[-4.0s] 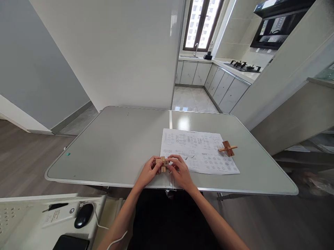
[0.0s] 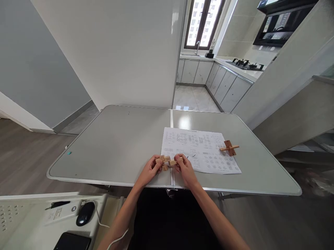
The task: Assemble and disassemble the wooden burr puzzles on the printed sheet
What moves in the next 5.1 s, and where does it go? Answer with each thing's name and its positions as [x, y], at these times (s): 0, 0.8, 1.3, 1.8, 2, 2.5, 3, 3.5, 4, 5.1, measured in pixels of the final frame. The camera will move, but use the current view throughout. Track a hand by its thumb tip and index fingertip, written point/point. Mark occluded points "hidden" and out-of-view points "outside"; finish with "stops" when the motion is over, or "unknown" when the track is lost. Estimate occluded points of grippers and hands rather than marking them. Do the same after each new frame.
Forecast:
light wooden burr puzzle blocks: [166, 163] [165, 162] [166, 162] [166, 161] [165, 161] [165, 160] [170, 155] stops
left hand: [163, 160]/[164, 161] [163, 160]/[164, 161] [163, 160]/[164, 161] [164, 162]/[164, 160] [163, 161]/[162, 158] [161, 161]/[159, 156] [161, 158]/[163, 154] [161, 159]/[164, 153] [162, 158]/[162, 151] [170, 164]/[165, 162]
right hand: [177, 156]/[175, 161] [176, 157]/[170, 156] [168, 166]/[168, 159] [165, 168]/[167, 159] [165, 168]/[166, 160] [166, 165]/[167, 160] [180, 154]/[181, 152] [180, 155]/[180, 154] stops

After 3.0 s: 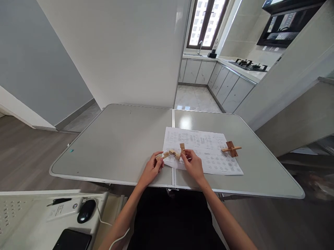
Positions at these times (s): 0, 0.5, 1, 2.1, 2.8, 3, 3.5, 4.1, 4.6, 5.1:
light wooden burr puzzle blocks: [172, 154] [173, 154] [173, 155] [173, 154] [172, 153] [171, 152] [174, 152] [172, 146] [168, 131] [167, 131]
left hand: [163, 158]/[165, 154] [163, 158]/[166, 152] [164, 157]/[163, 151] [172, 164]/[166, 161] [171, 161]/[166, 159] [172, 159]/[166, 149] [178, 161]/[176, 146] [176, 150]/[174, 141] [173, 136]/[166, 126] [161, 140]/[158, 135]
right hand: [182, 153]/[183, 152] [181, 154]/[182, 154] [181, 155]/[181, 154] [180, 156]/[180, 154] [179, 157]/[178, 155] [178, 158]/[177, 153] [180, 158]/[176, 153] [182, 157]/[179, 152] [181, 157]/[178, 154] [211, 150]/[208, 149]

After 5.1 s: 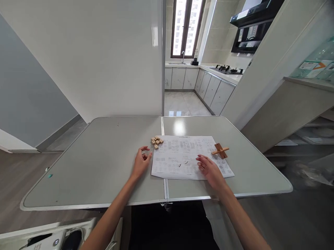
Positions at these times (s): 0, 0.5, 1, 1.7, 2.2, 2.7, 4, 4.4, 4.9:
brown wooden slat with C-shaped notch: [221, 151] [221, 149] [183, 164] [175, 177] [174, 178] [172, 171] stops
brown wooden slat with closed slot: [221, 151] [221, 151] [184, 164] [178, 179] [177, 180] [175, 171] stops
left hand: [151, 152]/[148, 148] [152, 154]/[152, 152] [171, 175]/[170, 156] [181, 199]/[183, 171] [179, 200]/[180, 170] [179, 189]/[177, 160] [179, 184]/[176, 162] stops
right hand: [201, 157]/[199, 156] [221, 151]/[222, 152] [189, 167]/[193, 178] [186, 177]/[190, 189] [185, 176]/[191, 189] [181, 168]/[181, 178] [181, 167]/[179, 168] stops

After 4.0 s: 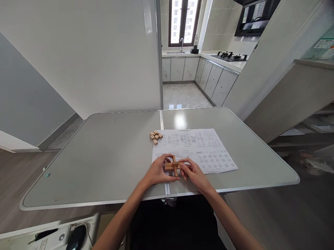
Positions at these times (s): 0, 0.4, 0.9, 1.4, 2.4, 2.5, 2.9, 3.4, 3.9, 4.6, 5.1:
brown wooden slat with C-shaped notch: [172, 167] [173, 167] [173, 166] [173, 167] [173, 169] [173, 169] [175, 171] [173, 173] [174, 174] [172, 169] [160, 164]
brown wooden slat with C-shaped notch: hidden hidden hidden hidden hidden hidden hidden hidden hidden [178, 171] [182, 164]
brown wooden slat with closed slot: [175, 167] [175, 167] [175, 166] [175, 167] [176, 169] [175, 169] [174, 171] [173, 172] [173, 173] [170, 171] [160, 167]
left hand: [179, 180]/[175, 157] [179, 181]/[175, 157] [179, 180]/[175, 157] [180, 181]/[175, 157] [178, 179]/[176, 157] [177, 177]/[176, 157] [176, 181]/[177, 160] [176, 186]/[175, 162] [177, 190]/[177, 162] [174, 178]/[175, 157] [163, 173]/[161, 154]
right hand: [180, 163]/[179, 164] [180, 163]/[179, 164] [181, 163]/[179, 164] [181, 163]/[180, 164] [182, 165]/[178, 164] [183, 164]/[179, 162] [179, 172]/[178, 171] [180, 172]/[178, 172] [181, 176]/[178, 175] [177, 178]/[178, 160] [178, 171]/[181, 159]

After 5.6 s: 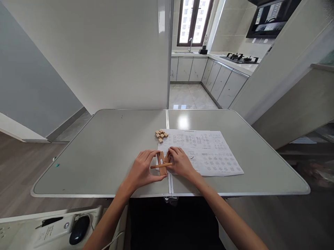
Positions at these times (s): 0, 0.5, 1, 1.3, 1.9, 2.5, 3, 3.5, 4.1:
brown wooden slat with C-shaped notch: [162, 164] [165, 167] [166, 165] [168, 167] [156, 151] [162, 154] [161, 157] [154, 154] [152, 155]
brown wooden slat with C-shaped notch: [168, 157] [169, 155] [169, 155] [169, 155] [169, 155] [169, 155] [169, 155] [159, 152] [157, 155]
brown wooden slat with closed slot: [162, 166] [165, 167] [167, 174] [174, 175] [178, 169] [174, 158] [173, 159] [166, 153] [163, 156]
left hand: [165, 174]/[162, 154] [169, 177]/[165, 154] [171, 176]/[168, 154] [169, 180]/[173, 162] [157, 159]/[156, 162] [162, 158]/[159, 160] [150, 155]/[147, 156] [141, 150]/[140, 152] [141, 149]/[140, 152]
right hand: [168, 164]/[167, 150] [173, 167]/[171, 166] [174, 175]/[172, 177] [182, 168]/[179, 174] [183, 161]/[184, 169] [176, 151]/[178, 155] [169, 169]/[170, 155] [158, 160]/[158, 149] [176, 168]/[174, 156]

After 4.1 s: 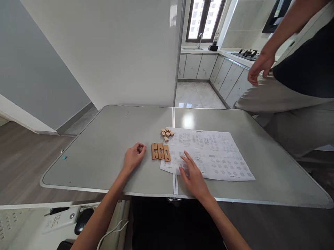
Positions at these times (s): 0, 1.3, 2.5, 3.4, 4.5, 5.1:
light wooden burr puzzle blocks: [167, 133] [167, 133] [168, 136] [183, 141] [179, 149] [178, 148]
left hand: [145, 147]/[144, 149] [148, 149]/[148, 152] [148, 150]/[148, 152] [151, 150]/[150, 152] [179, 146]/[179, 144] [178, 146]/[175, 146]
right hand: [181, 168]/[179, 156] [187, 174]/[184, 166] [167, 142]/[172, 131] [180, 145]/[185, 136] [177, 153]/[177, 141] [179, 155]/[178, 142]

